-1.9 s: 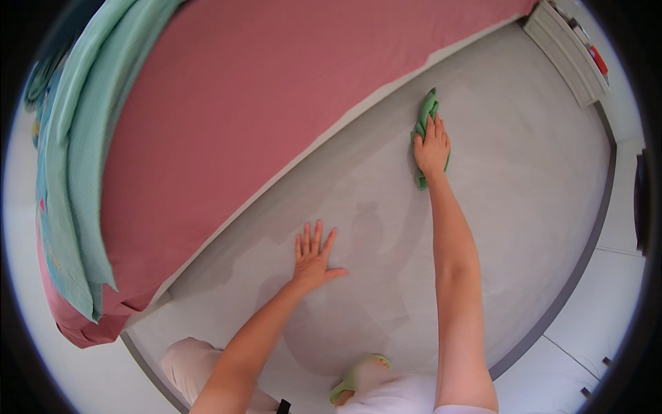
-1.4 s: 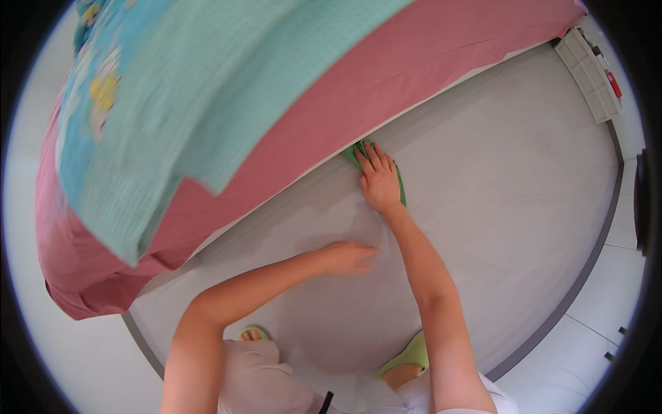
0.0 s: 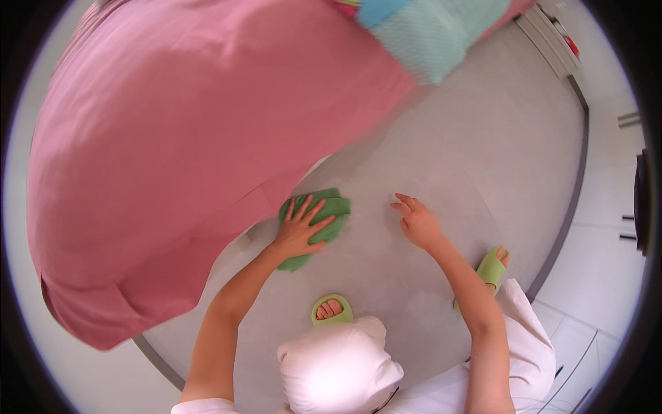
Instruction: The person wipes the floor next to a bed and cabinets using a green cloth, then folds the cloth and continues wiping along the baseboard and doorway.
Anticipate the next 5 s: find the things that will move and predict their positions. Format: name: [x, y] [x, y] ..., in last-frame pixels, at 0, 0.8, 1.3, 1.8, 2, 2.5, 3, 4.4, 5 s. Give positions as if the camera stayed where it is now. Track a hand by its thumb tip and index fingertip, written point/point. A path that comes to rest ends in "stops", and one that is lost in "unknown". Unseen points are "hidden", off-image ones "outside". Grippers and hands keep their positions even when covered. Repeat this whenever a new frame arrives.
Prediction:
green cloth: [312, 224] [441, 275] [328, 223] [439, 230] [465, 297] [409, 175] [480, 306] [501, 305] [499, 302]
left hand: [318, 237]/[328, 214] [443, 286]/[458, 267] [331, 216]/[314, 197] [449, 237]/[453, 211] [465, 307]/[478, 298] [416, 172]/[420, 150] [477, 311]/[490, 309] [498, 310]/[510, 312] [495, 310]/[510, 308]
right hand: [404, 219]/[393, 207] [484, 241]/[482, 232] [472, 249]/[469, 240] [481, 276]/[478, 269] [489, 292]/[489, 284] [486, 299]/[486, 291] [489, 329]/[495, 325] [507, 374]/[513, 368] [460, 383]/[462, 377]

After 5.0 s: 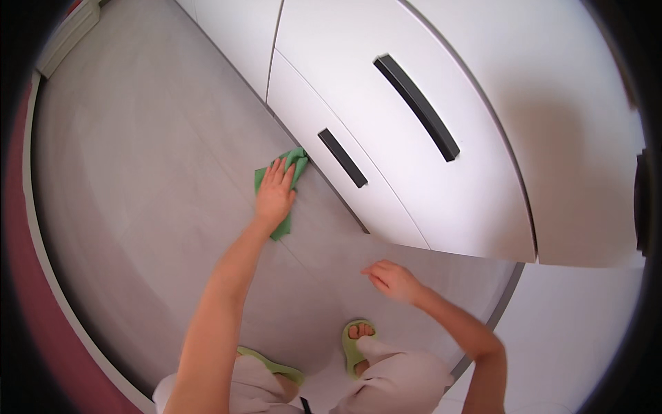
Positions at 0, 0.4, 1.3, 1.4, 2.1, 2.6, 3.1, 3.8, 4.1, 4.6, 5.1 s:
green cloth: [278, 189] [370, 279] [349, 248] [329, 233] [280, 333] [211, 232] [292, 383] [320, 275] [293, 387] [310, 221] [260, 393]
left hand: [292, 193]/[294, 166] [374, 294]/[390, 280] [294, 288]/[305, 271] [277, 296]/[281, 280] [224, 343]/[206, 331] [227, 343]/[207, 327] [254, 397]/[237, 392] [259, 397]/[247, 396] [262, 408]/[251, 409] [261, 406]/[251, 406] outside/[251, 413]
right hand: [372, 278]/[366, 272] [390, 287]/[387, 279] [341, 263]/[343, 238] [324, 246]/[325, 218] [294, 336]/[275, 339] [206, 235]/[193, 227] [292, 393]/[281, 397] [317, 280]/[305, 268] [299, 395]/[290, 399] [305, 222]/[294, 205] [265, 400]/[257, 398]

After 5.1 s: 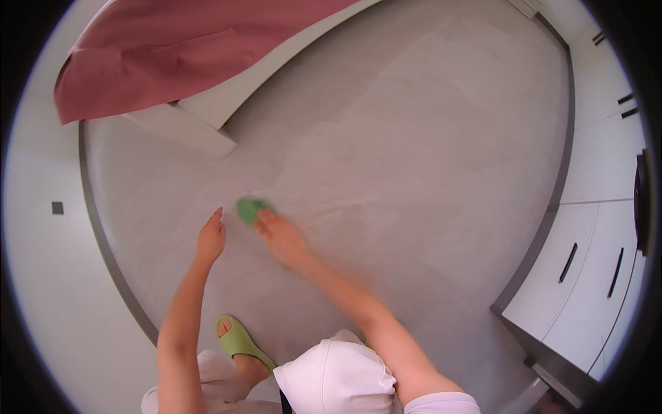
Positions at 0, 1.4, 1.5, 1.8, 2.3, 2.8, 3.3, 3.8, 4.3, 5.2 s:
green cloth: [268, 225] [295, 202] [324, 196] [401, 203] [209, 257] [204, 249] [217, 241] [233, 239] [230, 262] [274, 203]
left hand: [221, 227]/[220, 209] [200, 247]/[197, 229] [199, 248]/[194, 230] [197, 256]/[193, 239] [193, 256]/[191, 244] [194, 251]/[195, 244] [190, 245]/[195, 238] [216, 223]/[211, 211] [212, 276]/[210, 265] [189, 242]/[188, 234]
right hand: [263, 232]/[260, 220] [303, 204]/[301, 188] [333, 197]/[333, 179] [399, 197]/[408, 180] [223, 246]/[224, 230] [210, 241]/[215, 236] [230, 275]/[224, 266] [254, 204]/[255, 192] [259, 252]/[256, 241] [277, 216]/[282, 188]

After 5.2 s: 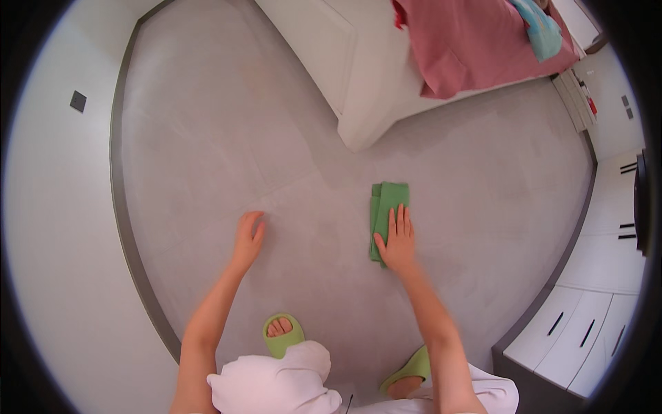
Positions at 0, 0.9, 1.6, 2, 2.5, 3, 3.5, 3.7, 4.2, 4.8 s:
green cloth: [389, 220] [327, 210] [272, 138] [323, 140] [273, 106] [282, 86] [295, 93] [277, 63] [277, 75] [244, 35]
left hand: [260, 223]/[261, 213] [208, 174]/[198, 163] unknown
right hand: [379, 232]/[396, 209] [321, 226]/[338, 202] [283, 152]/[279, 129] [320, 155]/[334, 135] [278, 124]/[280, 103] [276, 105]/[285, 87] [290, 104]/[309, 90] [271, 74]/[286, 61] [272, 86]/[288, 76] [242, 47]/[254, 37]

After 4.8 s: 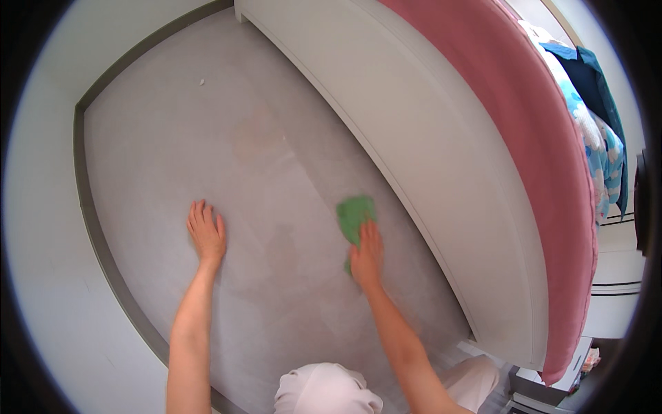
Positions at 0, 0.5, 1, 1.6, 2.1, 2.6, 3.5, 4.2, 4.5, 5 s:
green cloth: [358, 229] [346, 164] [351, 192] [272, 112] [289, 115] [271, 90] [220, 43] [206, 41] [189, 44] [162, 67]
left hand: [217, 217]/[210, 207] [227, 222]/[212, 205] [230, 222]/[215, 204] [229, 237]/[214, 215] [160, 159]/[157, 154] [161, 114]/[164, 106] unknown
right hand: [355, 245]/[368, 226] [336, 175]/[353, 161] [342, 201]/[363, 192] [271, 126]/[276, 104] [283, 127]/[296, 107] [261, 98]/[274, 82] [218, 46]/[227, 33] [203, 41]/[205, 36] [196, 42]/[193, 35] [159, 72]/[155, 66]

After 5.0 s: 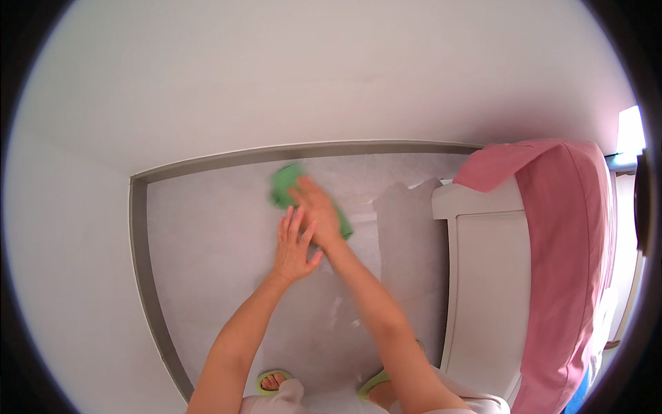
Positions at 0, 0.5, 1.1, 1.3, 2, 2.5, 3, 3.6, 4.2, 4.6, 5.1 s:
green cloth: [308, 202] [426, 180] [373, 200] [289, 233] [372, 183] [226, 244] [421, 230] [329, 219] [235, 193] [177, 195] [198, 307]
left hand: [322, 251]/[313, 219] [279, 274]/[272, 248] [284, 276]/[275, 248] [278, 273]/[270, 249] [227, 288]/[208, 269] [223, 288]/[205, 269] [224, 287]/[205, 269] [226, 288]/[206, 270] [238, 292]/[216, 273] [243, 294]/[220, 273] [199, 316]/[176, 304]
right hand: [302, 210]/[297, 190] [421, 182]/[435, 162] [359, 198]/[360, 181] [286, 238]/[276, 224] [355, 179]/[364, 160] [230, 238]/[216, 225] [405, 230]/[418, 212] [327, 226]/[321, 206] [224, 190]/[224, 167] [170, 198]/[157, 186] [199, 320]/[184, 317]

